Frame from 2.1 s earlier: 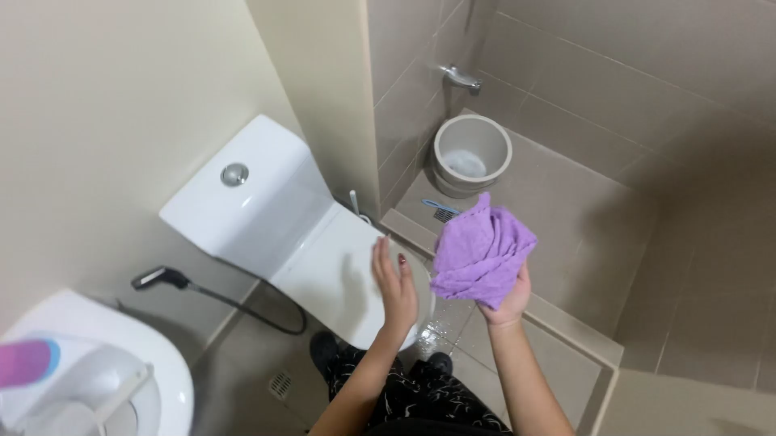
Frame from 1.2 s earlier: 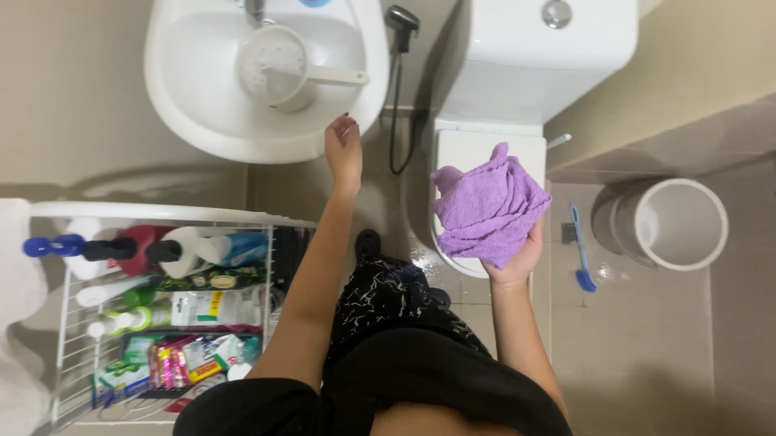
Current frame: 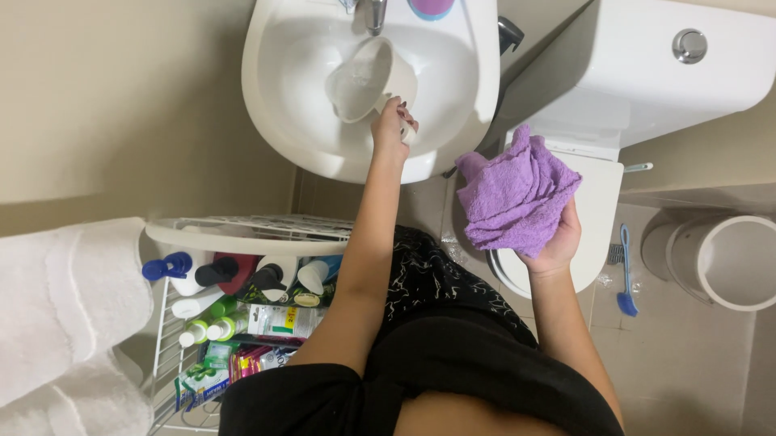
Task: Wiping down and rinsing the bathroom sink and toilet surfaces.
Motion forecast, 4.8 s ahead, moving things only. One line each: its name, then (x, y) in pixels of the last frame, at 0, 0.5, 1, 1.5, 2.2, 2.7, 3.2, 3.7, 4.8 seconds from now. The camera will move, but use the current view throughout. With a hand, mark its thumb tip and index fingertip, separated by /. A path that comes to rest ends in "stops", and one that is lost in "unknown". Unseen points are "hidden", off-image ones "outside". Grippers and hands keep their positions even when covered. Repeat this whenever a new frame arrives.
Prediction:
purple cloth: (518, 195) (513, 198) (518, 200) (521, 204) (603, 301) (676, 380) (687, 349) (595, 247) (427, 58)
white plastic water dipper: (370, 80) (430, 79) (436, 50) (449, 55) (657, 183) outside (743, 242) (473, 174) (356, 93)
left hand: (398, 96)/(400, 104) (406, 106)/(404, 116) (399, 100)/(396, 113) (413, 112)/(413, 124) (559, 232)/(550, 231) (663, 303)/(647, 299) (658, 289)/(636, 286) (454, 224)/(460, 242) (353, 133)/(375, 157)
right hand: (570, 186)/(539, 161) (564, 187)/(530, 161) (569, 192)/(537, 164) (572, 199)/(542, 170) (664, 305)/(636, 272) (714, 385)/(698, 365) (745, 361)/(717, 333) (650, 238)/(612, 214) (423, 11)/(438, 1)

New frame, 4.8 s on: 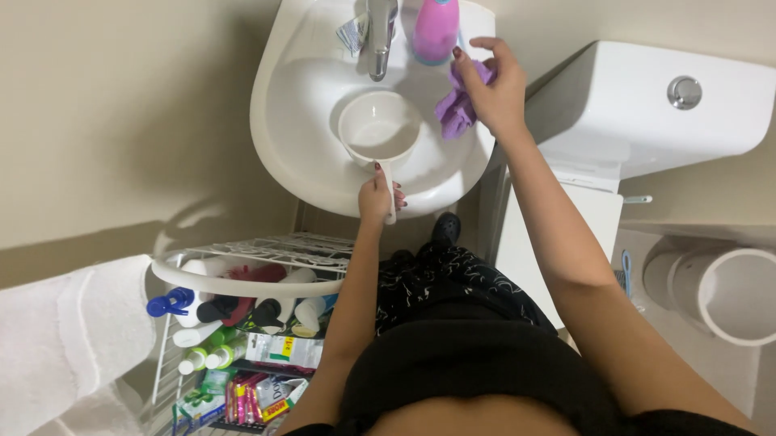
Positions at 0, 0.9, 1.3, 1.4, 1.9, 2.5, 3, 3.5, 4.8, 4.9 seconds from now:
purple cloth: (461, 101) (478, 2) (581, 27) (609, 34) (647, 89) (564, 194) (586, 213) (593, 178) (447, 121) (448, 123)
pink spray bottle: (435, 29) (456, 15) (526, 49) (542, 61) (605, 62) (641, 90) (650, 87) (656, 66) stops
left hand: (376, 166)/(397, 188) (433, 42)/(419, 33) (539, 68)/(545, 12) (560, 68)/(569, 13) (646, 24)/(648, 8) (676, 83)/(672, 66) (679, 84)/(676, 59) (619, 100)/(625, 36) (349, 58)/(351, 23) (346, 56)/(351, 31)
right hand: (459, 57)/(474, 47) outside (571, 6)/outside (612, 8)/outside (692, 79)/(672, 54) (596, 186)/(575, 171) (622, 208)/(598, 195) (626, 166)/(598, 149) (468, 95)/(447, 94) (468, 95)/(447, 95)

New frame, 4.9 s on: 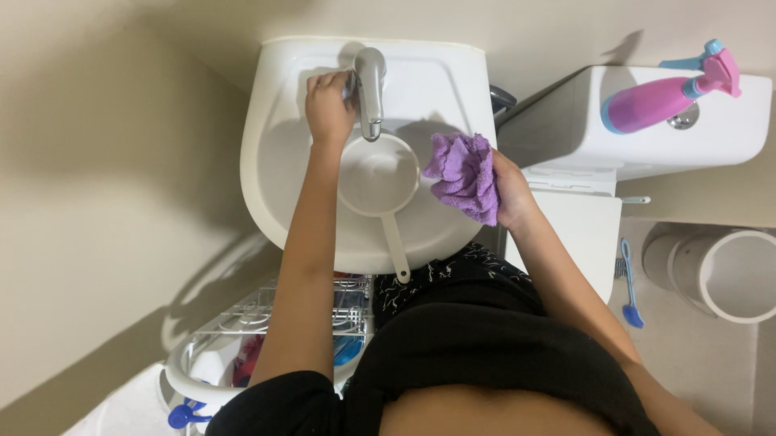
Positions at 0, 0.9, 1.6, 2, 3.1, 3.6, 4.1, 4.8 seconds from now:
purple cloth: (464, 176) (590, 193) (700, 191) (720, 157) (688, 122) (609, 153) (496, 184) (423, 146)
pink spray bottle: (661, 101) (661, 101) (661, 101) (661, 101) (616, 84) (668, 51) stops
small white and green sachet: (349, 88) (590, 62) (714, 156) (742, 119) (740, 44) (740, 44) (740, 44) hidden
chrome faucet lever: (370, 75) (370, 75) (370, 75) (370, 75) (370, 75) (370, 75) (388, 45) (365, 49)
left hand: (345, 100)/(349, 74) (550, 66)/(556, 57) (668, 151)/(674, 144) (692, 138)/(711, 105) (630, 110)/(628, 56) (566, 130)/(560, 81) (408, 81)/(379, 80) (339, 48)/(362, 70)
right hand: (485, 148)/(462, 145) (623, 167)/(606, 164) (712, 169)/(710, 166) (726, 134)/(727, 130) (697, 91)/(712, 77) (660, 117)/(637, 119) (501, 144)/(491, 147) (431, 101)/(425, 113)

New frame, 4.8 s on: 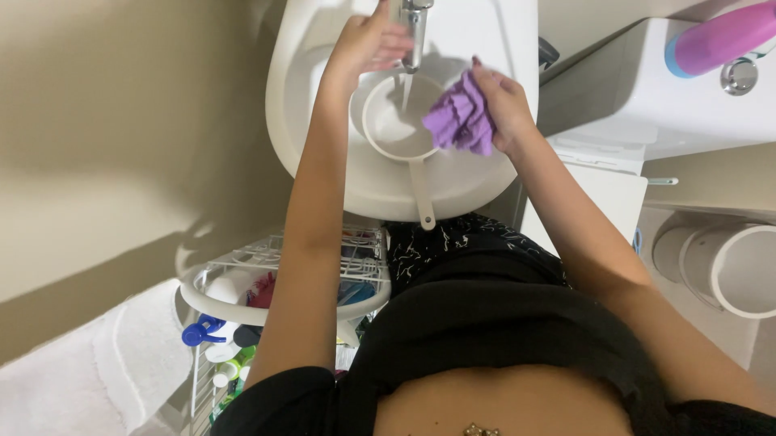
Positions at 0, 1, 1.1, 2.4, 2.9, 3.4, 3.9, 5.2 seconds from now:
purple cloth: (462, 116) (400, 111) (401, 113) (419, 124) (424, 156) (424, 122) (442, 81) (425, 93)
chrome faucet lever: (416, 4) outside stops
left hand: (387, 1)/(405, 30) (379, 93)/(378, 96) (383, 100)/(377, 93) (403, 110)/(395, 94) (416, 132)/(415, 114) (441, 146)/(419, 100) (429, 96)/(419, 57) (392, 52)/(413, 59)
right hand: (478, 68)/(468, 81) (410, 131)/(409, 109) (409, 133)/(408, 106) (433, 109)/(423, 83) (425, 127)/(427, 106) (432, 121)/(432, 110) (480, 83)/(485, 83) (450, 57)/(435, 64)

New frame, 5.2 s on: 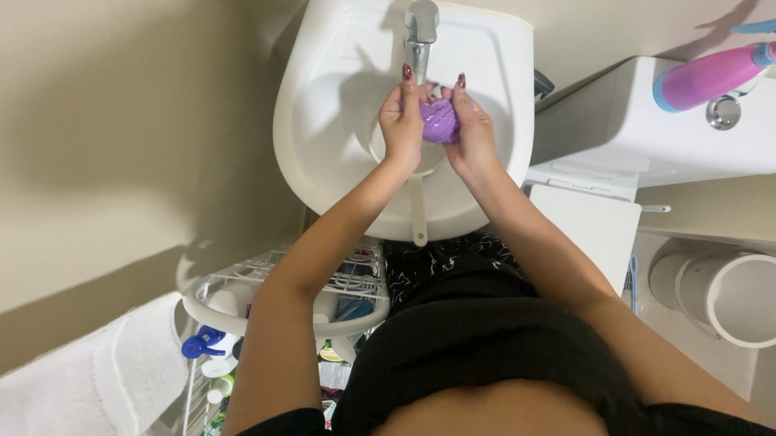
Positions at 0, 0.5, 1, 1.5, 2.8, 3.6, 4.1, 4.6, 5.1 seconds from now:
purple cloth: (438, 120) (442, 133) (453, 103) (468, 64) (442, 143) (389, 95) (351, 60) (372, 84) (435, 113)
left hand: (408, 81)/(427, 88) (480, 200)/(463, 181) (466, 197)/(451, 186) (430, 87)/(422, 62) (480, 173)/(469, 174) (454, 170)/(454, 164) (358, 55)/(368, 67) (361, 39)/(363, 47) (445, 96)/(453, 104)
right hand: (463, 88)/(449, 94) (426, 87)/(445, 120) (384, 127)/(419, 149) (470, 19)/(466, 47) (395, 102)/(427, 124) (382, 140)/(398, 155) unknown

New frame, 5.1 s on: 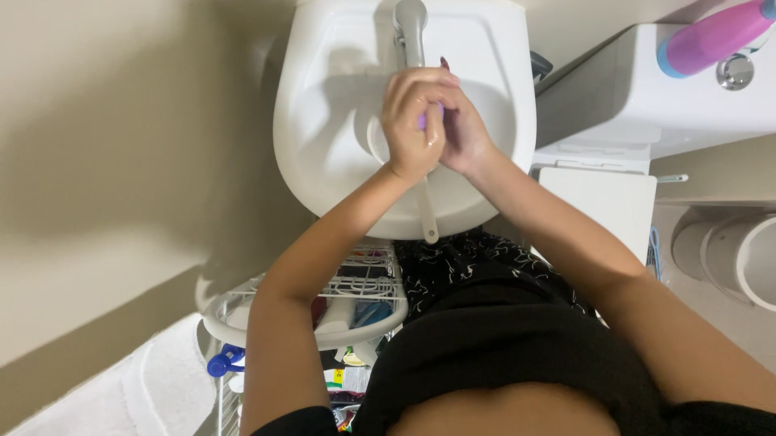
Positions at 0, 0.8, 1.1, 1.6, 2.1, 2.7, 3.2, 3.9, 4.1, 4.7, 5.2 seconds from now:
purple cloth: (429, 117) (424, 145) (422, 153) (488, 113) (547, 147) (626, 167) (615, 199) (507, 187) (520, 191) (526, 142) (524, 140)
left hand: (436, 102)/(445, 109) (467, 193)/(471, 190) (472, 183)/(486, 183) (464, 98)/(458, 102) (536, 129)/(540, 117) (511, 162)/(512, 154) (514, 154)/(517, 131) (481, 204)/(480, 197) (473, 212)/(471, 197) (472, 206)/(468, 193) (465, 201)/(467, 190)
right hand: (450, 73)/(427, 89) (372, 159)/(393, 178) (402, 137)/(404, 153) (520, 123)/(524, 87) (567, 164)/(578, 140) (676, 158)/(699, 141) (640, 188)/(658, 165) (486, 173)/(520, 158) (500, 177)/(533, 160) (506, 116)/(532, 87) (518, 100)/(540, 75)

